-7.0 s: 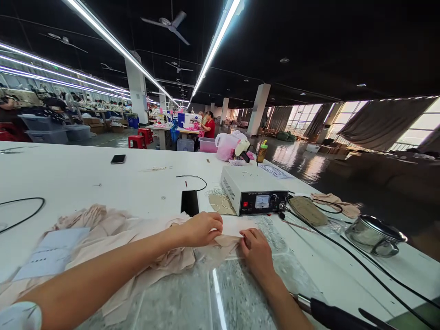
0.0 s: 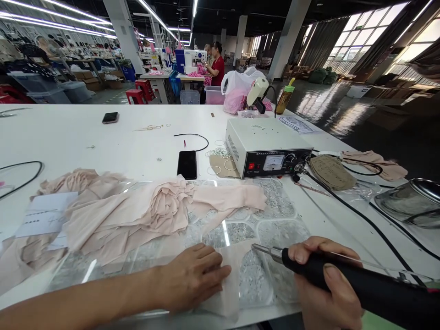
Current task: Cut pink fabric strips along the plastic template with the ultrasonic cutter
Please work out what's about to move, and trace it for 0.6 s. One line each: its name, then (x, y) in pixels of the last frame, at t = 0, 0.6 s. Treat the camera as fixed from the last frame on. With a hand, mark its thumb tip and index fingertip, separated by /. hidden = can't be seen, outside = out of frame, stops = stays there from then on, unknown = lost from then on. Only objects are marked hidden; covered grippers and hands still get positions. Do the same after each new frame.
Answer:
black handheld ultrasonic cutter: (357, 286) (367, 287)
left hand: (222, 285)/(231, 274) (234, 279)/(236, 271)
right hand: (324, 261)/(321, 252) (334, 265)/(331, 255)

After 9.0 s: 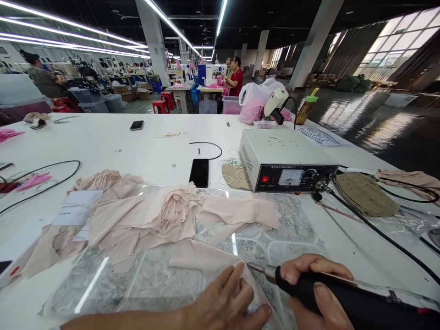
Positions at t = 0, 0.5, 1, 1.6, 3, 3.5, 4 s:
black handheld ultrasonic cutter: (347, 295) outside outside outside outside outside outside
pale pink fabric piece: (217, 266) (237, 291) (234, 298) (228, 293) (235, 295) (231, 297) (235, 296)
left hand: (263, 329)/(268, 301) (240, 275)/(254, 274) (250, 281)/(263, 272) (267, 294)/(273, 294) (281, 305)/(279, 305) (277, 304)/(274, 301) (280, 303)/(277, 303)

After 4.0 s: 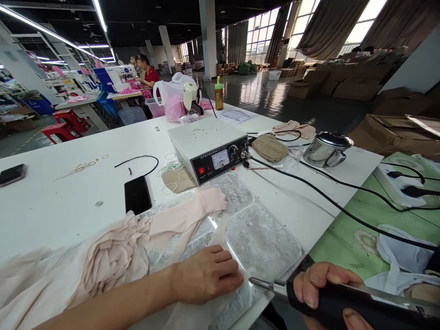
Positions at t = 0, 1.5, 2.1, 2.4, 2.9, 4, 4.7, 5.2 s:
black handheld ultrasonic cutter: (351, 303) (381, 316) (379, 315) (378, 313) (375, 310) (368, 311) (366, 314) (368, 317)
pale pink fabric piece: (203, 309) (210, 300) (208, 302) (209, 302) stops
right hand: (352, 301)/(335, 283) (362, 303)/(342, 288) (354, 301)/(335, 284) (357, 299)/(338, 285) (354, 299)/(335, 284) (347, 298)/(332, 288) (342, 300)/(332, 293) (338, 300)/(330, 293)

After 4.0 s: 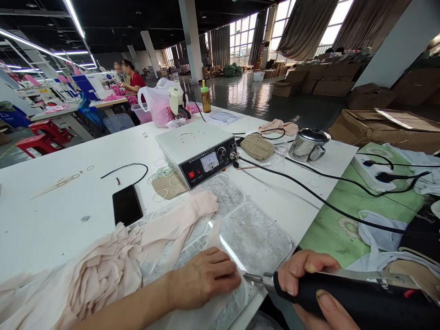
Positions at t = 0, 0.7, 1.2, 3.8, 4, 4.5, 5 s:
black handheld ultrasonic cutter: (345, 294) (343, 297) (345, 300) hidden (321, 289) (327, 290) (313, 280)
pale pink fabric piece: (205, 311) (204, 313) (205, 311) (211, 253) (212, 251) stops
right hand: (327, 285)/(315, 277) (322, 287)/(314, 282) (319, 288)/(313, 282) unknown

